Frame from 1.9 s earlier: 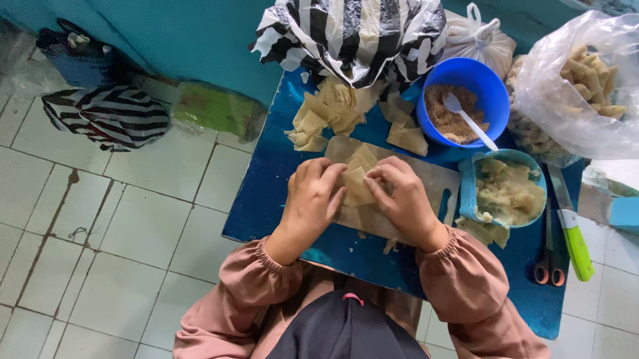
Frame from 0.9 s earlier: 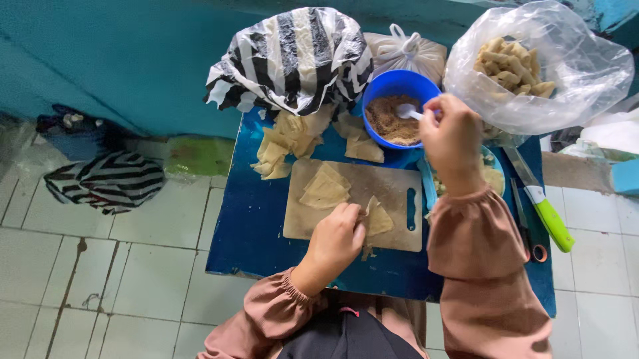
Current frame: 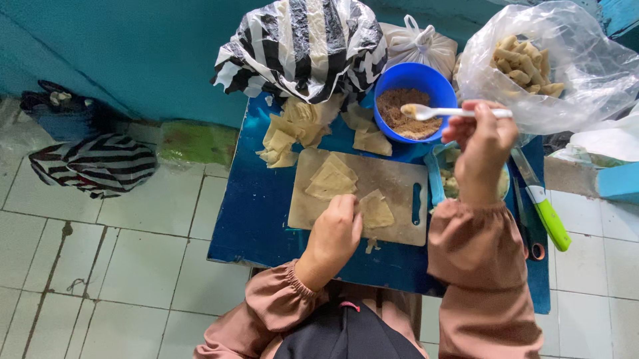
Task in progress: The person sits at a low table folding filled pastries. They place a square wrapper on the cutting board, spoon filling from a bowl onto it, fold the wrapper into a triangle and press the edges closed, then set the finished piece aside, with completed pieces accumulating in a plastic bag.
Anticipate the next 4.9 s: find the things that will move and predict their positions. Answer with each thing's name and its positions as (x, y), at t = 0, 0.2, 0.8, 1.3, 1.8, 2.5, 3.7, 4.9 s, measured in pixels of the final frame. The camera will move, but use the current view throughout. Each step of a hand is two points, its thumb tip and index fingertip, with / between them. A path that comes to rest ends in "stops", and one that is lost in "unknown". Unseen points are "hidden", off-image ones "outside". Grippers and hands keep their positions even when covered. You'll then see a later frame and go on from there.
white plastic spoon: (451, 112) (446, 157) (400, 224) (452, 154) (423, 118) stops
left hand: (361, 214)/(355, 202) (357, 215)/(351, 208) (357, 212)/(355, 207) (368, 216)/(367, 213) (372, 224)/(367, 220) (371, 228)/(371, 216) (365, 211)/(358, 206) (364, 219)/(372, 187)
right hand: (483, 106)/(468, 106) (483, 156)/(463, 153) (421, 239)/(413, 230) (474, 162)/(464, 155) (438, 187)/(450, 181) (386, 221)/(389, 214) (377, 215)/(381, 211) (383, 227)/(383, 204)

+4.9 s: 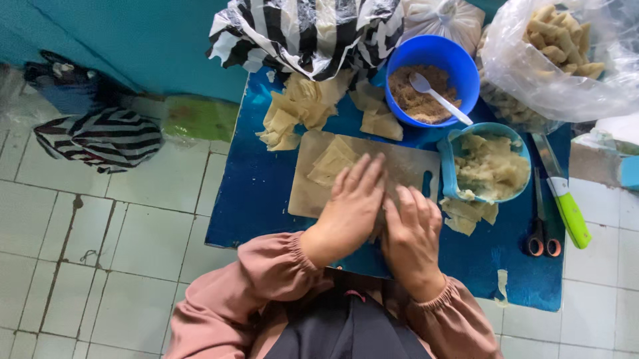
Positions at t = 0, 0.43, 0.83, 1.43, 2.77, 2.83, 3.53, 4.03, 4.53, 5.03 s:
white plastic spoon: (439, 99) (439, 99) (439, 99) (439, 99) (441, 81) (437, 81) (460, 155) (406, 217) (458, 131) (454, 97)
thin pale pastry wrapper: (332, 162) (332, 162) (332, 162) (376, 194) (395, 196) (395, 197) (385, 197) (386, 196) (393, 199) (389, 195)
left hand: (370, 205)/(380, 172) (322, 176)/(316, 138) (329, 159)/(326, 158) (327, 151)/(326, 148) (377, 194)/(380, 177) (374, 197)/(379, 177) (362, 199)/(365, 175) (367, 203)/(369, 175) (379, 201)/(384, 175) (382, 208)/(380, 197)
right hand: (390, 215)/(390, 190) (497, 125)/(501, 116) (412, 177)/(406, 162) (405, 223)/(395, 202) (445, 71)/(441, 74) (443, 69)/(437, 74) (502, 159)/(479, 152) (420, 244)/(416, 230) (467, 148)/(473, 144) (406, 201)/(416, 199)

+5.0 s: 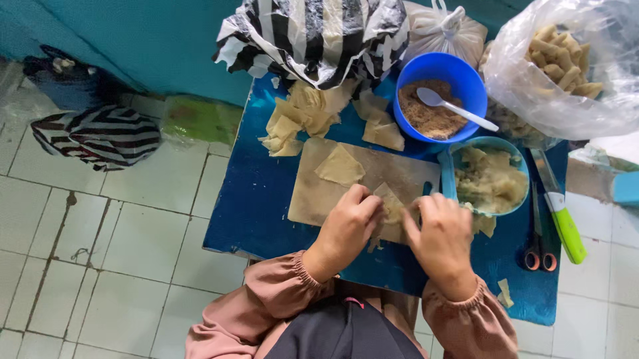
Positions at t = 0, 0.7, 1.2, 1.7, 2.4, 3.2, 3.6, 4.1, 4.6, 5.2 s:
thin pale pastry wrapper: (389, 204) (388, 203) (385, 202) (385, 200) (386, 199) (379, 206) (374, 187) hidden hidden hidden
thin pale pastry wrapper: (340, 167) (340, 167) (340, 167) (340, 167) (340, 167) (340, 167) (340, 167) (340, 167) (343, 165) (413, 203)
left hand: (380, 216)/(379, 205) (378, 219)/(382, 200) (372, 231)/(377, 219) (371, 211)/(372, 207) (370, 210)/(373, 205) (363, 221)/(371, 192) (349, 185)/(360, 153) (335, 151)/(331, 148) (337, 164)/(332, 161) (400, 180)/(402, 170)
right hand: (405, 210)/(415, 208) (395, 214)/(397, 203) (395, 221)/(392, 212) (390, 210)/(394, 206) (393, 209)/(393, 202) (394, 221)/(387, 194) (383, 197)/(381, 180) (573, 94)/(570, 98) (357, 192)/(353, 181) (472, 111)/(485, 101)

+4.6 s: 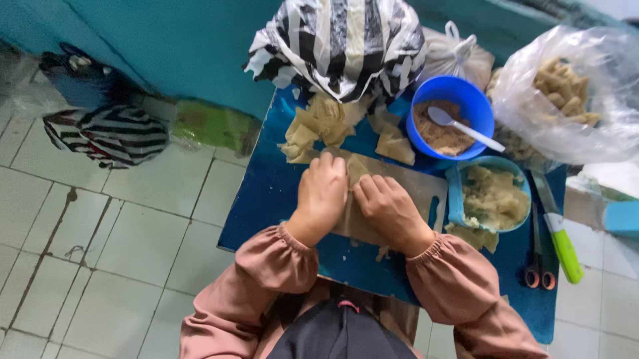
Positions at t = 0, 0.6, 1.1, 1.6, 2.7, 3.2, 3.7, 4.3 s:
white plastic spoon: (464, 128) (456, 125) (439, 111) (468, 127) (470, 142) (479, 142) (482, 157) (406, 230)
thin pale pastry wrapper: (354, 175) (421, 214) (388, 210) (381, 207) (379, 212) stops
left hand: (345, 174)/(340, 171) (406, 192)/(409, 183) (372, 197)/(373, 186) (364, 194)/(365, 184) (363, 213)/(361, 200) (359, 209)/(358, 197) (359, 215)/(360, 198) (362, 213)/(363, 192)
right hand: (364, 202)/(360, 191) (476, 132)/(488, 123) (454, 104)/(442, 105) (502, 129)/(486, 127) (502, 132)/(486, 137) (513, 136)/(496, 139) (526, 160)/(507, 160) (434, 249)/(428, 241)

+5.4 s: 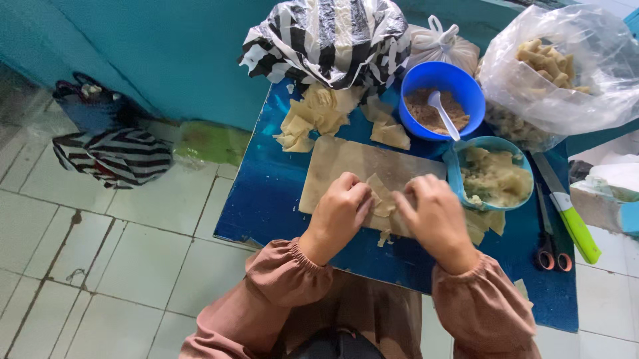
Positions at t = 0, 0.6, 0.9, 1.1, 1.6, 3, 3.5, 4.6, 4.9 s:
thin pale pastry wrapper: (380, 196) (370, 195) (368, 202) (371, 200) (369, 207) (376, 202) (374, 202) hidden hidden
left hand: (371, 200)/(368, 194) (364, 205)/(361, 199) (363, 209)/(366, 199) (363, 216)/(365, 209) (359, 230)/(362, 214) (360, 211)/(363, 203) (358, 210)/(361, 202) (362, 156)/(375, 139) (398, 180)/(381, 178)
right hand: (400, 191)/(410, 190) (381, 197)/(383, 182) (376, 209)/(375, 201) (379, 222)/(376, 210) (378, 224)/(376, 209) (381, 215)/(382, 204) (386, 214)/(382, 198) (578, 98)/(580, 91) (489, 97)/(489, 94)

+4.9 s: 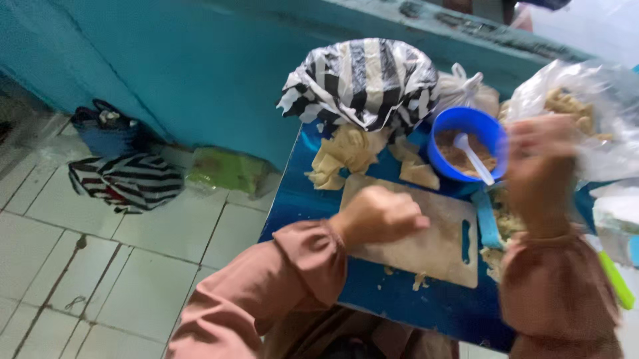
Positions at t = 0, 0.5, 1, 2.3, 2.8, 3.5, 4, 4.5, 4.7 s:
small stack of folded pastry wrappers: hidden (365, 143) (405, 164) (387, 184) (404, 170) (394, 193) (385, 195) (388, 213) (392, 208)
left hand: (422, 217)/(406, 215) (355, 135)/(353, 110) (381, 152)/(384, 145) (385, 185)/(380, 174) (399, 172)/(398, 161) (386, 170)/(415, 166) (395, 193)/(405, 171) (392, 189)/(405, 176) (392, 189)/(407, 174)
right hand: (510, 141)/(511, 138) (377, 137)/(379, 129) (422, 163)/(414, 155) (396, 199)/(403, 194) (409, 180)/(417, 175) (406, 205)/(410, 197) (401, 207)/(395, 203) (399, 207)/(394, 205) (409, 203)/(403, 202)

